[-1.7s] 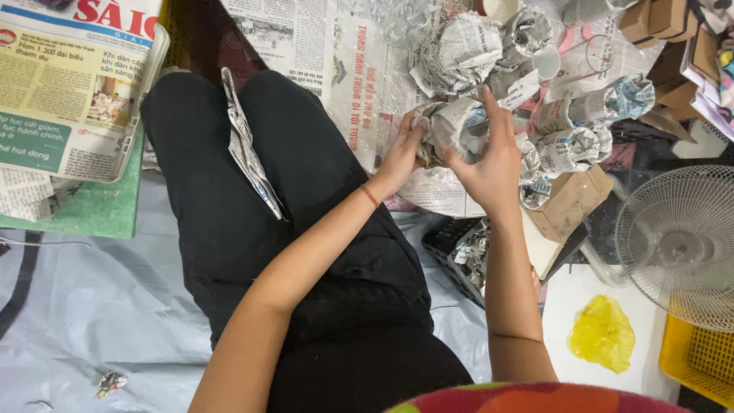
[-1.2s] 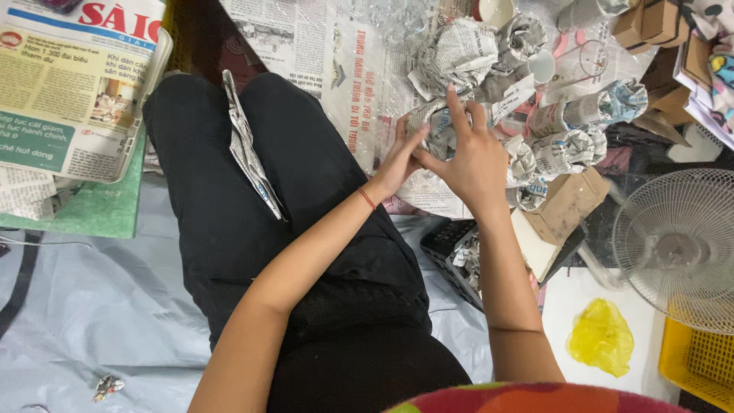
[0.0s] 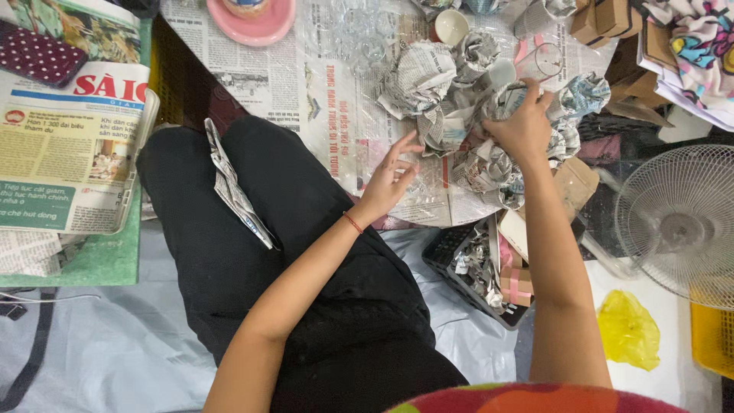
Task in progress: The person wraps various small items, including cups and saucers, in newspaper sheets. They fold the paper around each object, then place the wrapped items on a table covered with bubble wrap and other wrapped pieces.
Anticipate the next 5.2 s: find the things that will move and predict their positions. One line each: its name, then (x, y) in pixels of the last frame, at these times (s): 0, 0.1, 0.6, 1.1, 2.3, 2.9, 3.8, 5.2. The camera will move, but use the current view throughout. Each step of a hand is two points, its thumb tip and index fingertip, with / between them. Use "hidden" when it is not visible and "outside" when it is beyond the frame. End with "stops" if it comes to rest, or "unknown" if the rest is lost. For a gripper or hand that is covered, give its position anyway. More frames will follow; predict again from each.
newspaper-wrapped cup with blue print: (505, 104) (503, 104) (496, 104) (503, 126) stops
newspaper sheet with blue headline: (234, 189) (234, 189) (234, 189) (234, 189) (214, 219) (164, 241) (232, 233) (196, 199)
spare folded newspaper piece: hidden hidden hidden hidden (145, 221) (30, 295) (30, 295) hidden
left hand: (418, 168)/(411, 131) (418, 171)/(413, 133) (420, 173)/(421, 140) (372, 137)/(373, 111) (203, 224)/(185, 249) (146, 247)/(143, 228) (169, 229)/(180, 223) (107, 273)/(42, 260)
right hand: (486, 123)/(529, 79) (484, 122)/(526, 78) (474, 118)/(525, 80) (385, 145)/(388, 121) (232, 191)/(231, 172) (217, 226)/(220, 191) (260, 225)/(244, 186) (303, 196)/(320, 152)

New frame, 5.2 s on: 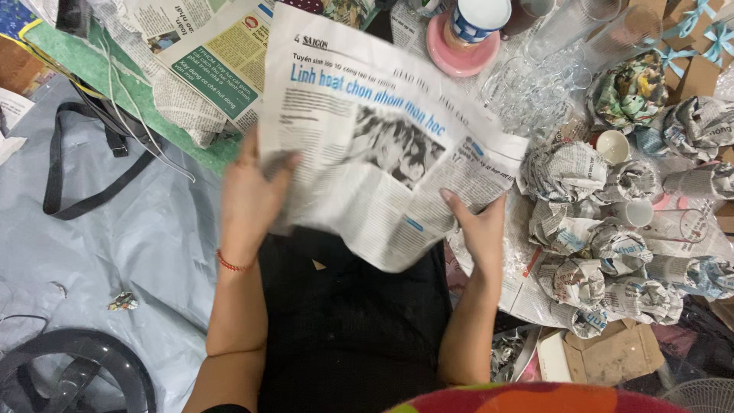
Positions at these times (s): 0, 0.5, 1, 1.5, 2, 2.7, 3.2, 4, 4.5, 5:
newspaper sheet with blue headline: (378, 143) (360, 180) (371, 162) (379, 173) (381, 172) (379, 171) (380, 172) (368, 174) (369, 170) (374, 170)
blue and white patterned cup: (478, 16) (478, 16) (478, 16) (486, 9) (488, 14) (491, 83) (492, 98) (490, 90) stops
left hand: (300, 152)/(272, 115) (447, 234)/(454, 182) (463, 215)/(464, 148) (464, 208)/(456, 155) (464, 207)/(456, 155) (462, 215)/(447, 169) (459, 212)/(449, 170) (448, 187)/(443, 168) (445, 181)/(444, 159) (448, 201)/(441, 154)
right hand: (445, 193)/(477, 170) (441, 201)/(477, 169) (494, 76)/(492, 78) (497, 8)/(513, 34) (496, 20)/(479, 24) (493, 89)/(483, 92) (493, 103)/(493, 113) (450, 58)/(453, 53) (450, 71)/(451, 70) (468, 57)/(467, 55)

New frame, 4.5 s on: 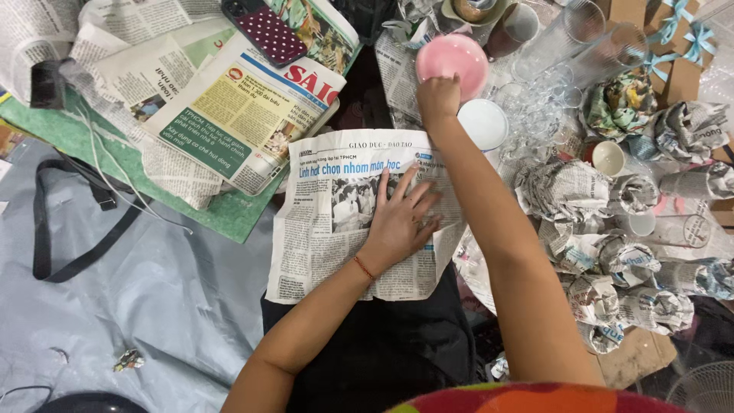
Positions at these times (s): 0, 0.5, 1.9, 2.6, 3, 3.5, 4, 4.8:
newspaper sheet with blue headline: (365, 215) (369, 214) (383, 233) (407, 238) (411, 232) (405, 233) (387, 239) (401, 239)
pink saucer: (452, 67) (442, 63) (389, 241) (394, 238) (426, 246) (430, 245) hidden hidden
left hand: (443, 220)/(440, 196) (448, 240)/(436, 191) (299, 202)/(274, 180) (360, 276)/(360, 231) (426, 277)/(434, 236) (434, 282)/(432, 232) (423, 285)/(420, 241) (408, 243)/(416, 216)
right hand: (432, 91)/(434, 89) (451, 81)/(450, 79) (431, 252)/(412, 248) (436, 251)/(416, 239) (463, 239)/(506, 207) (471, 237)/(459, 221) (423, 243)/(408, 213) (401, 258)/(426, 213)

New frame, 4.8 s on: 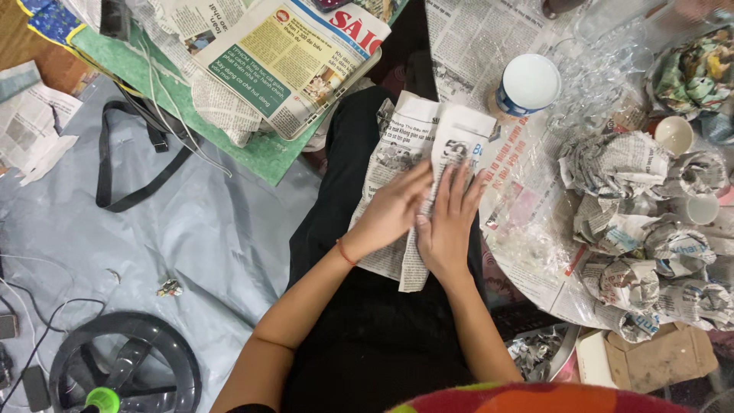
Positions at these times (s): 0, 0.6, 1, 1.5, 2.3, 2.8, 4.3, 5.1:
newspaper sheet with blue headline: (421, 189) (413, 187) (409, 189) (408, 202) (397, 203) (398, 202) (408, 187) (410, 186)
left hand: (428, 194)/(439, 167) (408, 199)/(426, 161) (406, 201)/(427, 164) (403, 199)/(413, 181) (405, 204)/(412, 162) (403, 201)/(413, 158) (397, 200)/(389, 193) (404, 191)/(406, 173)
right hand: (419, 207)/(449, 164) (475, 163)/(474, 144) (468, 153)/(456, 148) (425, 188)/(419, 180) (424, 184)/(421, 177) (430, 263)/(412, 237) (410, 204)/(419, 174) (421, 200)/(423, 180)

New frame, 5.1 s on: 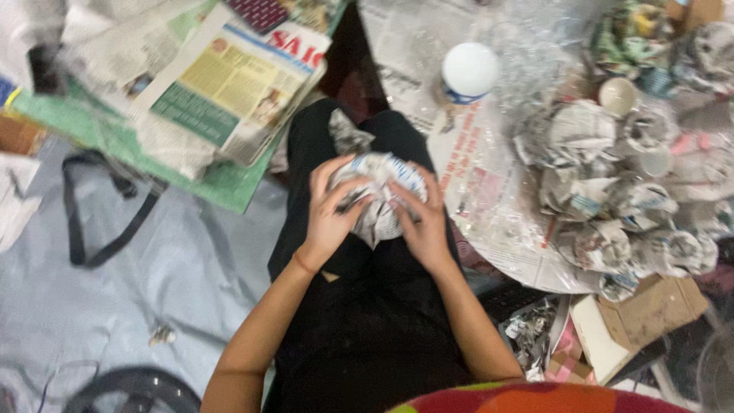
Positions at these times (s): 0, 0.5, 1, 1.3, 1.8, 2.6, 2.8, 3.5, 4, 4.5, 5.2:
newspaper sheet with blue headline: (376, 195) (415, 210) (460, 217) (458, 221) (455, 218) (467, 208) (479, 169) (483, 141) (480, 144) stops
bundle wrapped in colorful green newspaper: (633, 37) (633, 37) (633, 37) (633, 37) (633, 37) (633, 37) (633, 37) (610, 45) (608, 45) (606, 42) (609, 37)
left hand: (371, 201)/(368, 184) (409, 215)/(410, 198) (455, 209)/(464, 193) (457, 211)/(465, 196) (458, 214)/(467, 201) (456, 214)/(472, 182) (466, 177)/(478, 143) (472, 149)/(478, 116) (471, 154)/(477, 120) (472, 152)/(478, 120) (473, 157)/(479, 126)
right hand: (391, 207)/(388, 187) (432, 218)/(433, 193) (456, 249)/(479, 199) (455, 283)/(481, 205) (444, 238)/(470, 210) (499, 205)/(496, 183) (640, 125)/(625, 121) (648, 39)/(629, 70) (633, 27)/(624, 58) (627, 19)/(625, 54) (639, 17)/(622, 31)

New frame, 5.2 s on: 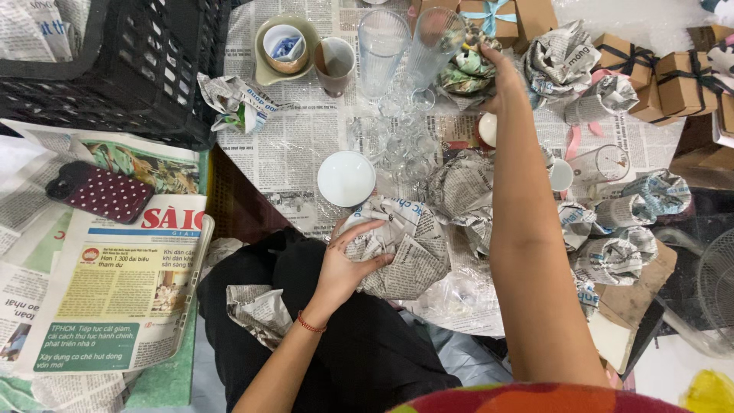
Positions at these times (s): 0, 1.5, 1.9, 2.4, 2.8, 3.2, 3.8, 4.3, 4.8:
newspaper sheet with blue headline: (396, 247) (396, 260) (390, 265) (390, 266) (393, 272) (402, 274) (512, 142) (514, 97) (493, 91)
bundle wrapped in colorful green newspaper: (468, 69) (462, 203) (405, 262) (403, 261) (403, 270) (418, 269) (537, 123) (526, 57) (499, 54)
left hand: (393, 260)/(385, 226) (393, 268)/(385, 237) (374, 260)/(368, 217) (378, 256)/(378, 237) (392, 279)/(369, 227) (347, 258)/(367, 228) (477, 94)/(467, 82) (472, 56)/(473, 52) (453, 61)/(451, 71)
right hand: (483, 45)/(477, 54) (498, 186)/(463, 177) (428, 243)/(447, 215) (428, 242)/(437, 212) (431, 252)/(441, 217) (445, 259)/(452, 229) (578, 122)/(584, 89) (563, 44)/(549, 46) (528, 46)/(510, 56)

